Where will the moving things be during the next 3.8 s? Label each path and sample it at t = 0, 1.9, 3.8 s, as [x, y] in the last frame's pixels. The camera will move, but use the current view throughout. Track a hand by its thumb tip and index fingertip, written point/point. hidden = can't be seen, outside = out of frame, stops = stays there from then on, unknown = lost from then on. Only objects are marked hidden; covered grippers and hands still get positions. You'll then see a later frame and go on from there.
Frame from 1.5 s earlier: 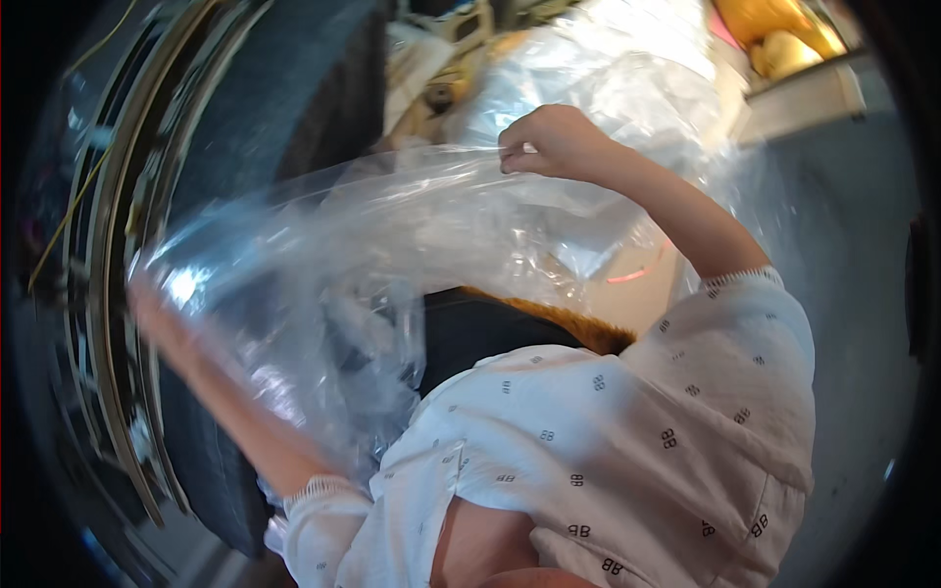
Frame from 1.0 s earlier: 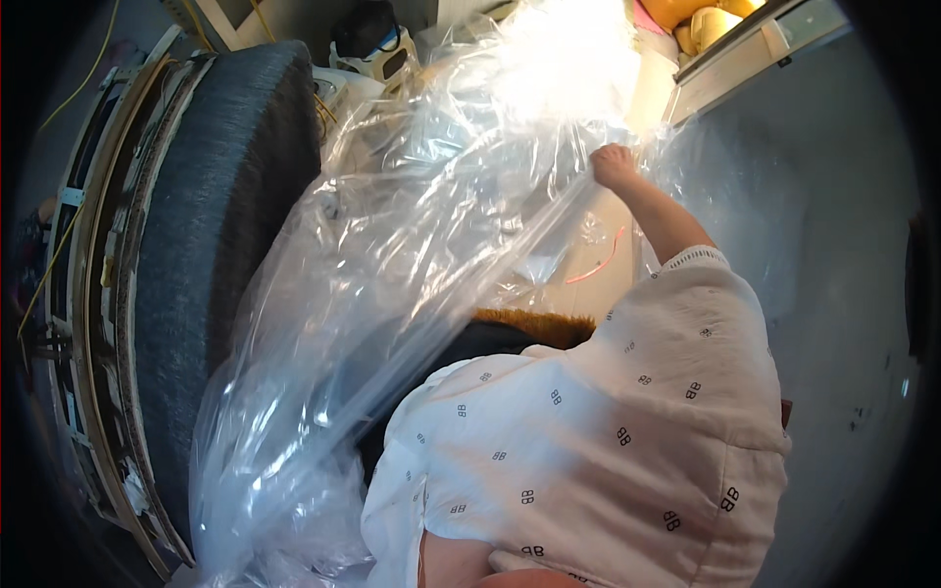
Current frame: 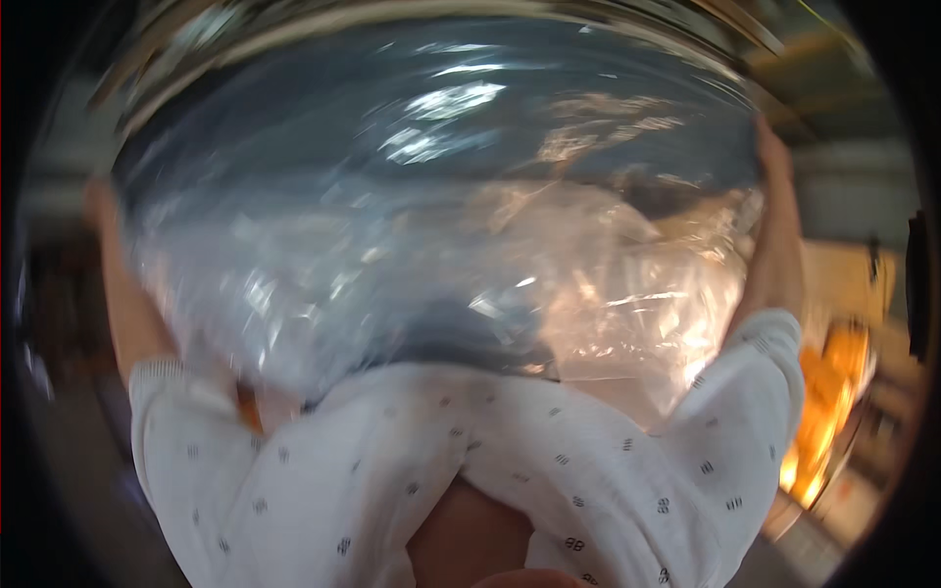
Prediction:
large clear plastic bag: [434, 228] [492, 383] [369, 224]
left hand: [116, 180]/[119, 180] [107, 153]/[111, 148] [50, 236]/[56, 220]
right hand: [749, 111]/[750, 122] [883, 396]/[882, 394] [782, 47]/[777, 39]

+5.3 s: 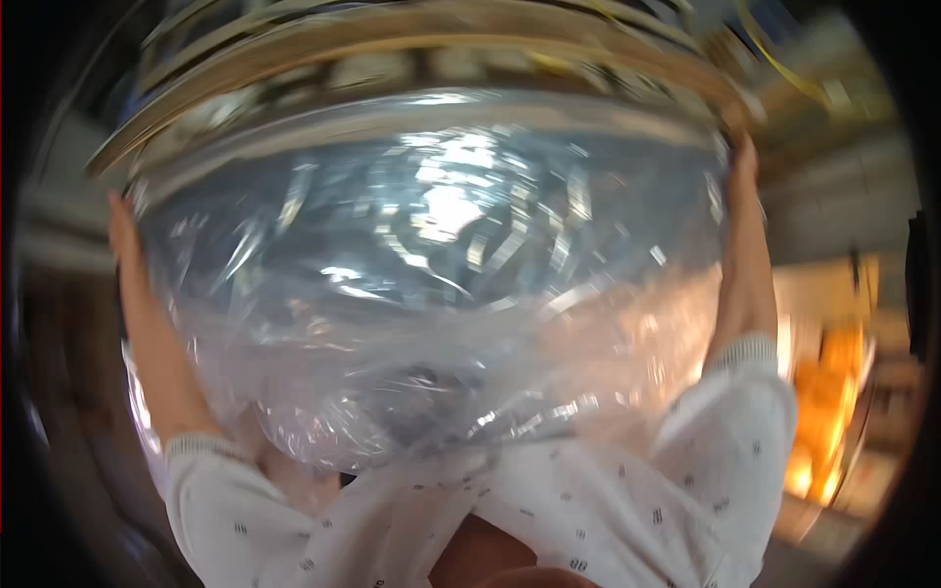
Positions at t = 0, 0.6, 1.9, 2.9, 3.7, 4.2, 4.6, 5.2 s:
large clear plastic bag: [434, 279] [526, 329] [539, 410] [457, 338] [415, 353] [484, 358] [579, 464] [492, 320]
left hand: [121, 193]/[131, 190] [224, 114]/[224, 99] [86, 292]/[82, 282] [119, 233]/[115, 241] [144, 196]/[142, 201] [141, 220]/[145, 218] [196, 199]/[197, 197] [108, 298]/[106, 296]
right hand: [744, 137]/[732, 131] [752, 245]/[739, 242] [759, 423]/[762, 412] [750, 190]/[748, 188] [553, 358]/[567, 338] [750, 322]/[755, 297] unknown

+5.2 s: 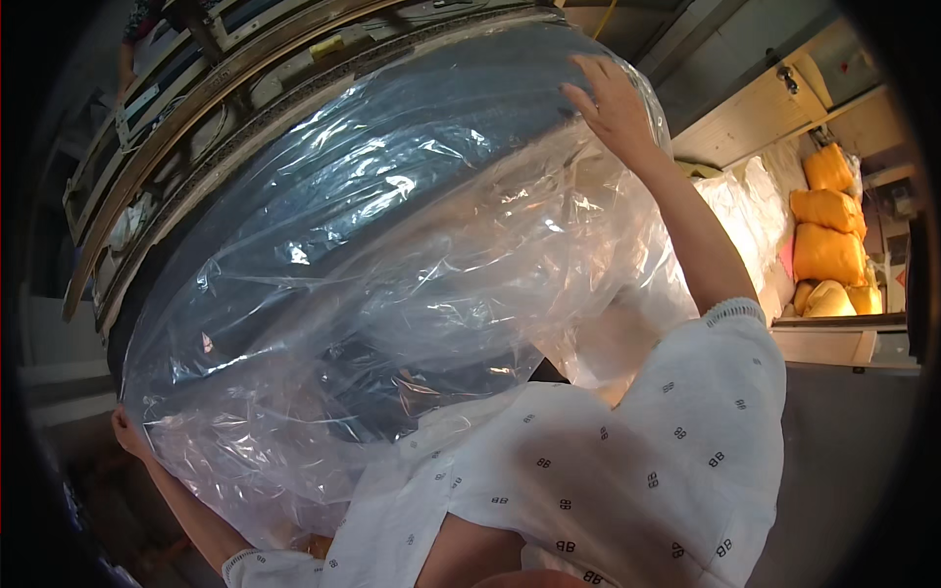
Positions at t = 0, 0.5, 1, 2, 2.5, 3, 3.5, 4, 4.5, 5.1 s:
large clear plastic bag: [390, 272] [374, 264] [383, 292] [392, 313] [346, 288] [335, 269] [335, 254] [357, 251] [423, 270] [365, 337]
left hand: [120, 420]/[118, 421] [117, 420]/[115, 419] [154, 537]/[147, 530] [200, 541]/[199, 530] [100, 358]/[101, 356] [95, 317]/[94, 317] [89, 341]/[96, 335] [75, 398]/[74, 400] [390, 102]/[372, 79] [150, 398]/[156, 411]
right hand: [561, 90]/[566, 60] [503, 29]/[512, 30] [461, 53]/[462, 49] [451, 70]/[452, 62] [548, 14]/[551, 13] [537, 7]/[543, 9] outside/[566, 7] [635, 39]/[617, 42] [595, 55]/[572, 59] [436, 184]/[425, 143]

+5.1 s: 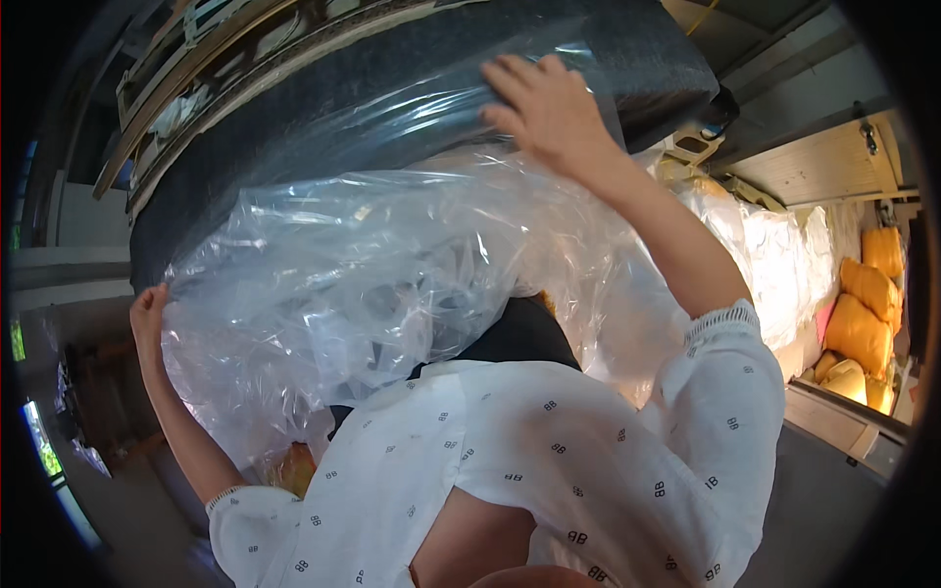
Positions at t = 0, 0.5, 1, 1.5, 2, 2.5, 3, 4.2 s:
large clear plastic bag: [390, 257] [373, 257] [398, 236] [421, 209] [392, 196] [378, 210] [360, 264] [358, 199]
left hand: [163, 281]/[166, 294] [150, 204]/[149, 211] [157, 199]/[157, 205] [157, 223]/[161, 226] [161, 232]/[163, 235] [147, 276]/[148, 274] [170, 418]/[169, 411] [150, 166]/[149, 171]
right hand: [497, 116]/[495, 75] [654, 178]/[644, 180] [696, 212]/[687, 193] [754, 103]/[788, 62] [595, 17]/[611, 3] outside [442, 26]/[459, 20] outside

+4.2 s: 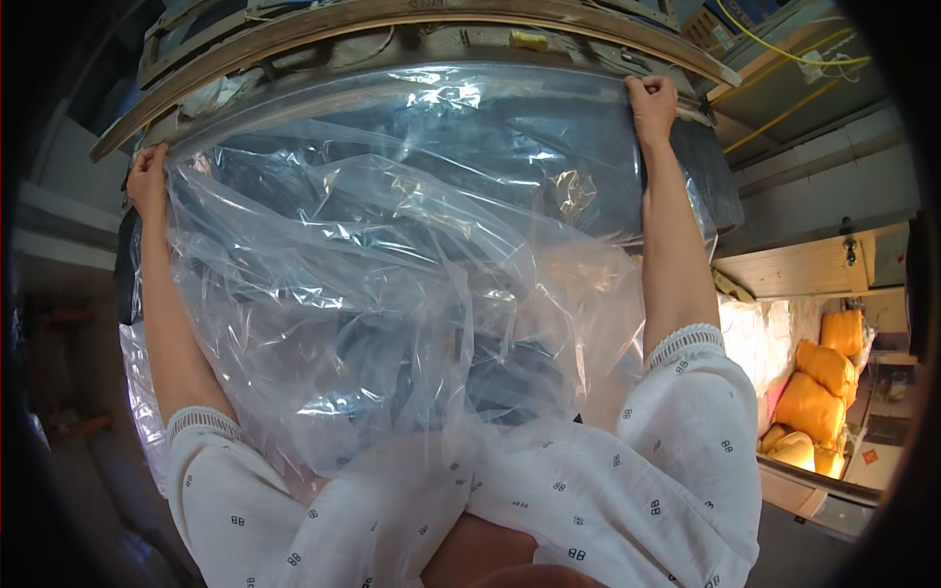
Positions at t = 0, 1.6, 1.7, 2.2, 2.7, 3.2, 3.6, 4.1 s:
large clear plastic bag: [404, 265] [396, 286] [374, 308] [201, 486] [240, 490] hidden hidden hidden
clear plastic sheet: hidden hidden hidden hidden hidden hidden [653, 362] [665, 339]
left hand: [159, 148]/[155, 152] [295, 379]/[309, 350] [304, 392]/[310, 364] [265, 510]/[259, 527] unknown
right hand: [628, 78]/[643, 81] [475, 318]/[448, 283] [427, 331]/[392, 302] [197, 473]/[163, 461] [367, 121]/[340, 114] [632, 167]/[627, 144] [721, 327]/[719, 327] [656, 295]/[653, 303]

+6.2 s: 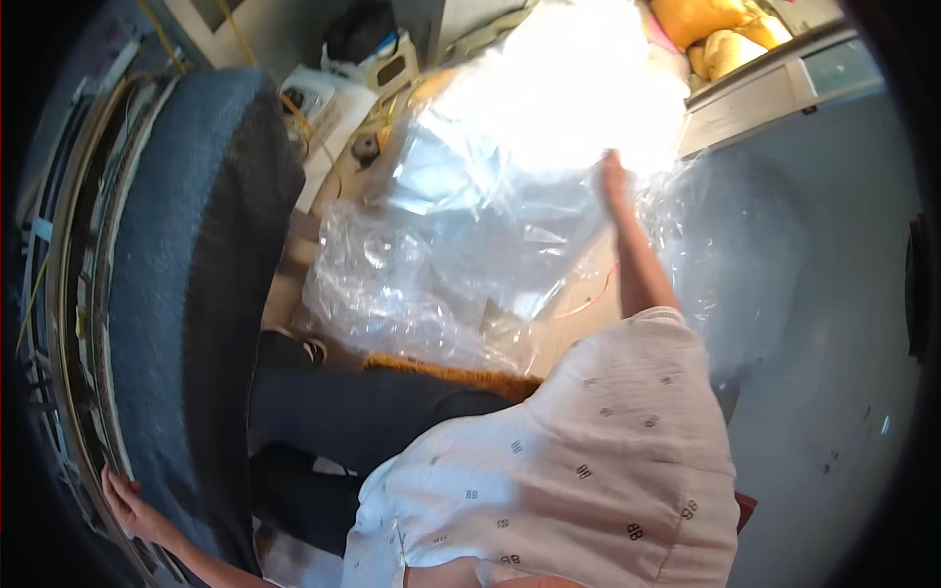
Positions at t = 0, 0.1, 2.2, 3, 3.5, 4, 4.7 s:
clear plastic sheet: [515, 206] [515, 206] [220, 469] [229, 505] [221, 395] [254, 573] [254, 573]
left hand: [116, 484]/[106, 468] [116, 461]/[106, 442] [223, 557]/[204, 571] outside [295, 580]/[299, 581] outside outside
right hand: [603, 165]/[600, 166] [531, 157]/[528, 161] unknown

